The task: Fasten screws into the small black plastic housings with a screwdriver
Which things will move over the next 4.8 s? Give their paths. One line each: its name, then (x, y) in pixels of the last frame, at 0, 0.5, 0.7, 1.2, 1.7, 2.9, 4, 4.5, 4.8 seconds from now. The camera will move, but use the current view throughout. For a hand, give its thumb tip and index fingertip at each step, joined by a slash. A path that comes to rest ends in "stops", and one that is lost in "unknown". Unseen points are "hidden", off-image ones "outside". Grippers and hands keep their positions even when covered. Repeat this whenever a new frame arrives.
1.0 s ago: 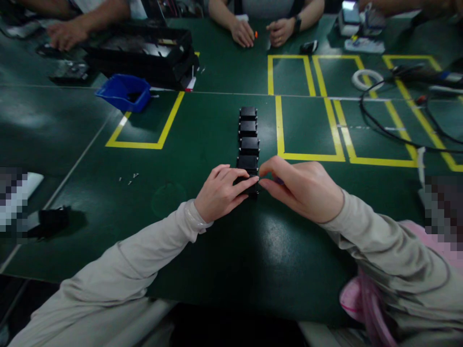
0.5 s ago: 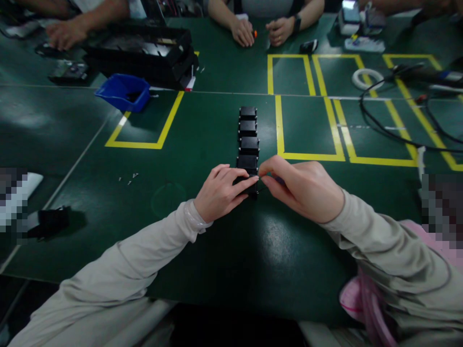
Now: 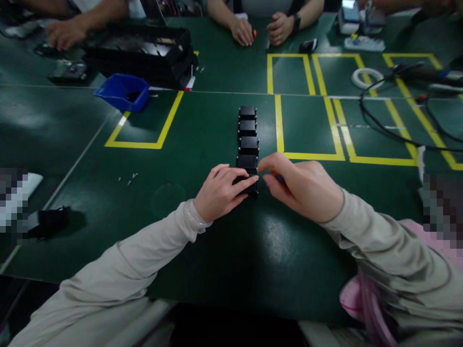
left hand: (244, 193)/(256, 178) (244, 193)/(256, 178) (244, 193)/(256, 178) (244, 193)/(256, 178) (245, 193)/(257, 178) (246, 193)/(257, 178) (255, 195)/(256, 184) (252, 192)/(255, 182) (252, 193)/(252, 183)

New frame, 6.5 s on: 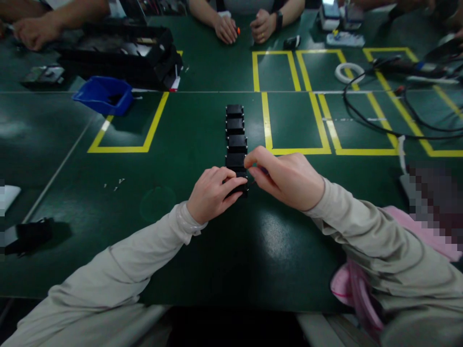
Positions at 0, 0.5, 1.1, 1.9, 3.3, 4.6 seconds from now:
right hand: (249, 168)/(247, 165) (251, 169)/(243, 165) (249, 173)/(250, 175) (256, 168)/(244, 162) (250, 170)/(245, 168) (248, 172)/(246, 169)

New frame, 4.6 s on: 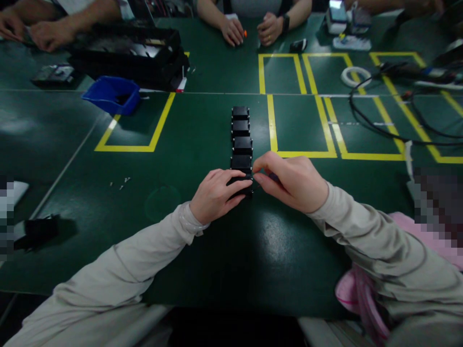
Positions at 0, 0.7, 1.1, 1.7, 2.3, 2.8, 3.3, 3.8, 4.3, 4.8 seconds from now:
small blue-handled screwdriver: (272, 176) (272, 176) (272, 176) (273, 182) (279, 188) (280, 185) stops
right hand: (256, 174)/(253, 171) (254, 175)/(255, 173) (254, 176)/(255, 173) (262, 181)/(265, 185) (280, 180)/(276, 185) (284, 176)/(281, 175) (282, 178)/(281, 175) (284, 175)/(281, 176) stops

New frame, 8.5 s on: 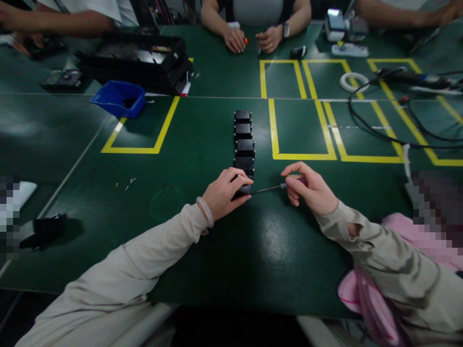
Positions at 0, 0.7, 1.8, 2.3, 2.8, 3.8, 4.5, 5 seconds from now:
right hand: (284, 178)/(284, 176) (285, 178)/(283, 181) (284, 187)/(281, 185) (283, 187)/(281, 186) (283, 186)/(282, 183) (283, 184)/(282, 183) stops

